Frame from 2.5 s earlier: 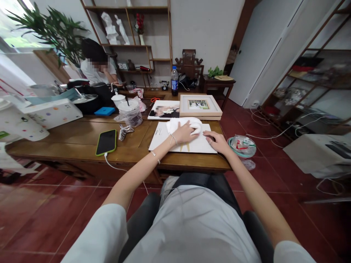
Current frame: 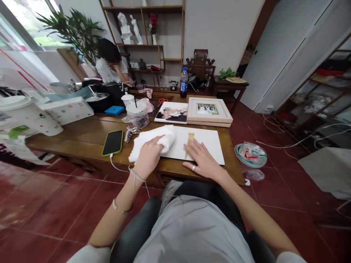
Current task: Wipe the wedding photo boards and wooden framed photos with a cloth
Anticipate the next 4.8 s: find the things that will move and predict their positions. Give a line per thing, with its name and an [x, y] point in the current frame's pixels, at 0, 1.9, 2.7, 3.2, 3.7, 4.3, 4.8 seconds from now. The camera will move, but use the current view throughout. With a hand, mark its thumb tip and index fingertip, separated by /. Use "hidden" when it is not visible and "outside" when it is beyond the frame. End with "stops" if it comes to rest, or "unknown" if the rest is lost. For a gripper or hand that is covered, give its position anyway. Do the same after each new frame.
white cleaning cloth: [152, 142] [158, 151] stops
dark wedding photo board with white back: [189, 145] [169, 151] [160, 150] [158, 148] [162, 126] [165, 108] [171, 108]
white wedding portrait photo board: [172, 112] [172, 112] [172, 112] [172, 110] [167, 89] [182, 87] [184, 87]
left hand: [156, 150]/[166, 147] [167, 170]/[177, 159] [152, 164]/[154, 150] [149, 161]/[150, 147] unknown
right hand: [185, 165]/[183, 147] [186, 130]/[183, 131] [173, 125]/[170, 114] [172, 117]/[167, 111] [180, 93]/[176, 90] [197, 91]/[191, 87] [198, 91]/[192, 87]

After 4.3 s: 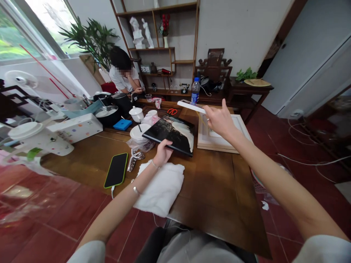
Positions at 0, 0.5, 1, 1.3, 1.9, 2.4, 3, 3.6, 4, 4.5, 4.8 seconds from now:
dark wedding photo board with white back: [172, 134] [179, 128] [181, 129] [180, 130] [172, 136] [171, 137] [171, 139] [172, 139] [181, 141] stops
white wedding portrait photo board: [192, 107] [195, 107] [191, 107] [180, 108] [178, 123] [181, 126] stops
left hand: [171, 143]/[170, 141] [176, 134]/[175, 132] [183, 137]/[175, 141] stops
right hand: [209, 116]/[203, 110] [211, 117]/[205, 110] [207, 116]/[199, 109] [197, 117]/[189, 111] [180, 129]/[176, 124] [181, 136]/[178, 131] [182, 139]/[179, 133] [182, 136]/[181, 131] [218, 145]/[217, 132] [218, 147]/[216, 138] [218, 147]/[217, 137]

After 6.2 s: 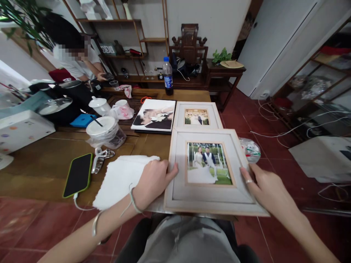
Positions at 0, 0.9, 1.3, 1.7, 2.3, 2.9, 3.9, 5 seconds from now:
white cleaning cloth: [125, 180] [130, 181] [140, 172] [166, 170] [164, 171] [160, 162] [161, 147] [163, 156]
wooden framed garden wedding photo: [208, 164] [201, 172] [195, 172] [191, 171] [189, 170] [187, 172] [185, 167] [186, 167]
left hand: [176, 164]/[165, 174] [124, 202]/[136, 178] [123, 193]/[119, 174] [170, 186]/[178, 181] [164, 182]/[178, 175] [168, 169]/[180, 162] [166, 152]/[184, 148] [166, 163]/[178, 158]
right hand: [242, 169]/[247, 175] [229, 177]/[231, 166] [222, 176]/[227, 162] [213, 175]/[216, 160] [212, 174]/[205, 164] [208, 177]/[205, 163] [212, 172]/[203, 162] [213, 173]/[204, 163]

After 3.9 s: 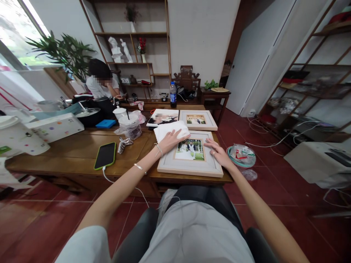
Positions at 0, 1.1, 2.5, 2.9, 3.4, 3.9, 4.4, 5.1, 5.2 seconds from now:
white cleaning cloth: [171, 133] [173, 139] [172, 163] [171, 132] [170, 160] [173, 132] [180, 163] [192, 133] [192, 134]
left hand: [174, 139]/[188, 135] [174, 146]/[184, 144] [177, 180]/[184, 175] [179, 142]/[183, 136] [176, 173]/[184, 170] [181, 141]/[186, 135] [186, 175]/[194, 172] [199, 140]/[204, 138] [200, 140]/[205, 138]

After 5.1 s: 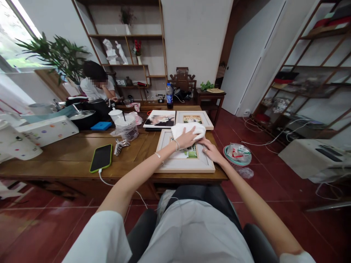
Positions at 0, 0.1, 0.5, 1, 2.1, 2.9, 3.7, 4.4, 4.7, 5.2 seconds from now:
white cleaning cloth: [188, 133] [189, 134] [181, 150] [179, 138] [171, 137] [169, 148] [165, 158] [168, 131] [167, 149] [168, 141]
left hand: [196, 139]/[200, 137] [196, 140]/[201, 138] [188, 162]/[194, 158] [190, 150]/[194, 145] [178, 146]/[184, 141] [174, 158]/[180, 154] [168, 171]/[177, 168] [174, 140]/[178, 137] [171, 160]/[178, 157] [172, 152]/[176, 148]

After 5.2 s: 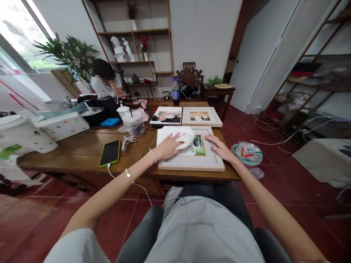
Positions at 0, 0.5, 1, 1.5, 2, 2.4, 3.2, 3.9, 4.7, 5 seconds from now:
white cleaning cloth: [175, 138] [178, 144] [181, 143] [177, 139] [182, 146] [181, 130] [187, 133] [191, 155] [199, 156] [193, 173]
left hand: [179, 149]/[183, 145] [178, 155]/[187, 151] [182, 154]/[188, 149] [181, 150]/[189, 147] [186, 158]/[194, 152] [188, 140]/[195, 137] [198, 141]/[203, 138] [198, 168]/[206, 167] [207, 170]/[213, 167] [198, 194]/[206, 189]

